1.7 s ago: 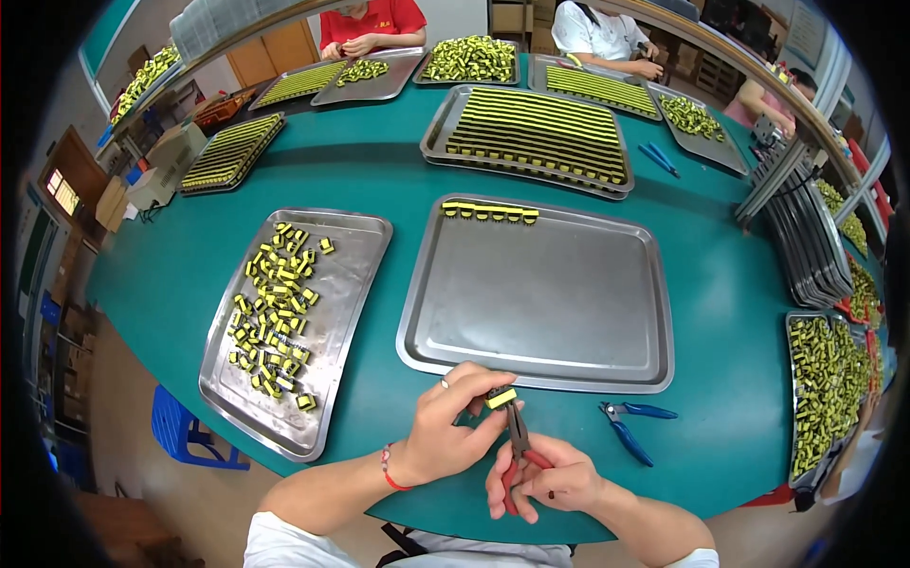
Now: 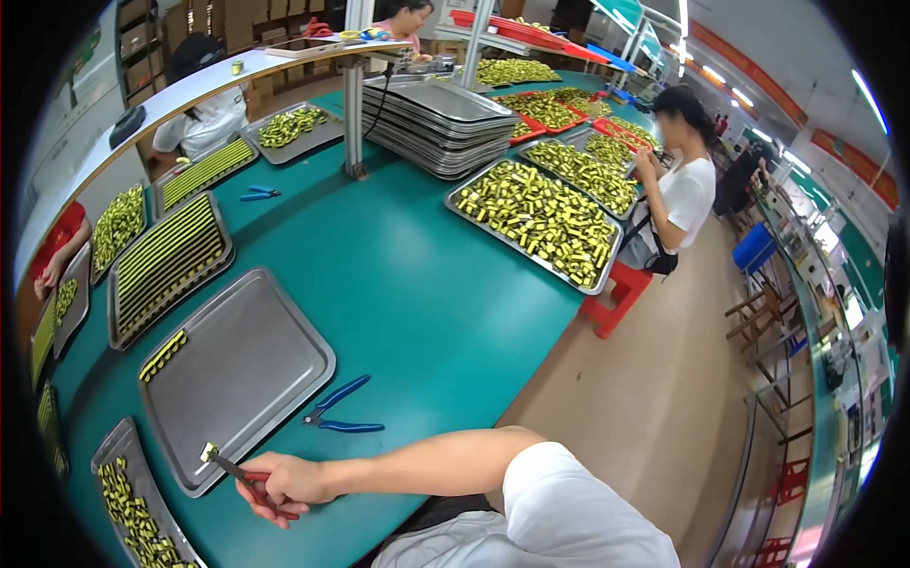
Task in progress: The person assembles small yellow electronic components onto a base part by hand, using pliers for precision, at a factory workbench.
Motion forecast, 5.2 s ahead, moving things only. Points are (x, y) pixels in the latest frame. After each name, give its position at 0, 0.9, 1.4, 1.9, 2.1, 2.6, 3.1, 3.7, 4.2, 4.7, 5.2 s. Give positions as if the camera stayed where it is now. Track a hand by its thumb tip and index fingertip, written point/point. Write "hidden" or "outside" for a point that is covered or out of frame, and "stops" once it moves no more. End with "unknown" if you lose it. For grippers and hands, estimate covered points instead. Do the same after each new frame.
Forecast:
red-handled pliers: (250, 483) (249, 480) (250, 478) (259, 475) (267, 471) (278, 486) (284, 490) (282, 503) stops
small yellow and black component: (209, 453) (210, 452) (213, 453) (222, 450) (231, 446) (239, 464) (242, 468) (231, 469) (244, 476) stops
right hand: (286, 503)/(258, 499) (287, 501)/(260, 498) (289, 503)/(260, 497) (291, 501)/(266, 496) (299, 499)/(270, 495) (309, 507)/(280, 507) (312, 514)/(286, 514) (313, 517)/(285, 526) (314, 513)/(292, 518) (310, 520)/(287, 527) (313, 515)/(285, 521)

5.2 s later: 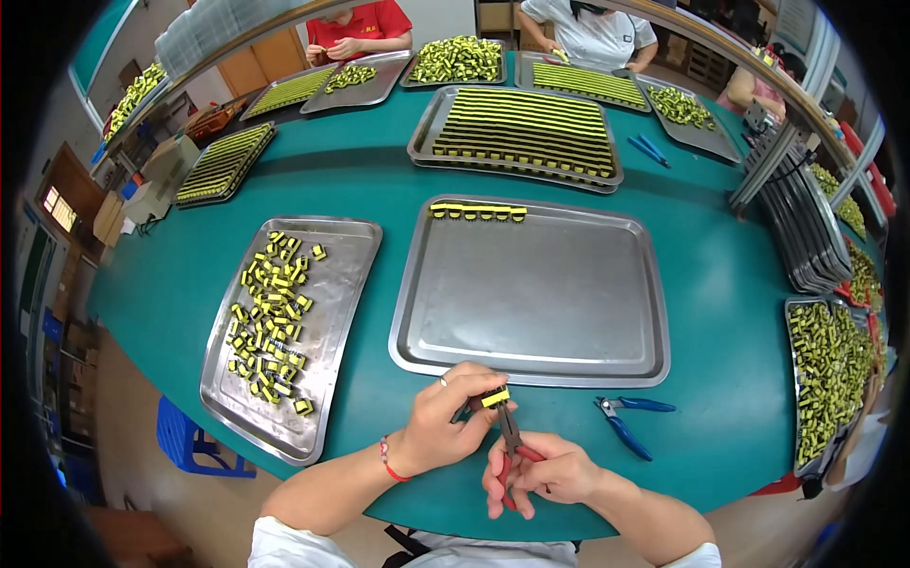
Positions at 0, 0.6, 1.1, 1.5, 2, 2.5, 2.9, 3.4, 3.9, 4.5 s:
red-handled pliers: (513, 449) (546, 447) (544, 450) (548, 448) (541, 441) (543, 421) (543, 428) (544, 439) (608, 386) (582, 435)
small yellow and black component: (495, 398) (516, 421) (507, 435) (509, 437) (508, 431) (504, 418) (504, 417) (503, 417) (498, 428) (489, 445)
small dark square plate: (466, 409) (490, 429) (484, 414) (496, 421) (495, 419) (494, 418) (495, 420) (503, 423) (489, 414) (479, 451)
left hand: (499, 404)/(503, 379) (528, 427)/(526, 409) (449, 374)/(528, 365) (480, 412)/(547, 396) (504, 399)/(545, 389) (491, 366)/(543, 374) (487, 361)/(537, 370) (490, 367)/(532, 368) (511, 400)/(525, 357) (512, 433)/(514, 380)
right hand: (526, 485)/(494, 470) (508, 440)/(536, 417) (506, 451)/(521, 423) (505, 450)/(517, 424) (502, 445)/(515, 418) (509, 437)/(520, 408) (525, 428)/(520, 403) (541, 434)/(517, 405) (620, 393)/(595, 350) (560, 428)/(554, 434)

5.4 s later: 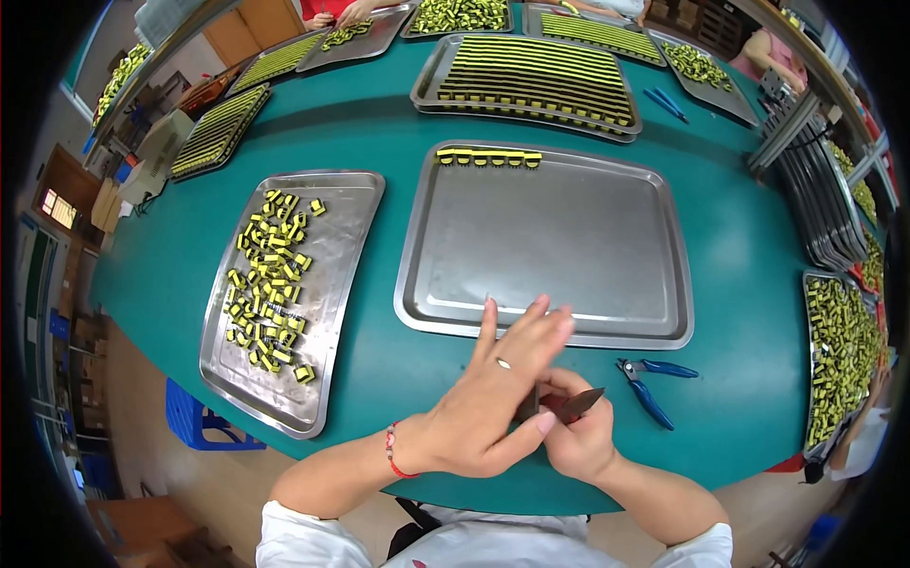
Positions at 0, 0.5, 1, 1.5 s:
red-handled pliers: (567, 408) (584, 403) (583, 398) (571, 412)
left hand: (553, 419)/(570, 327) (552, 424)/(566, 337) (551, 417)/(561, 343) (522, 401)/(560, 346)

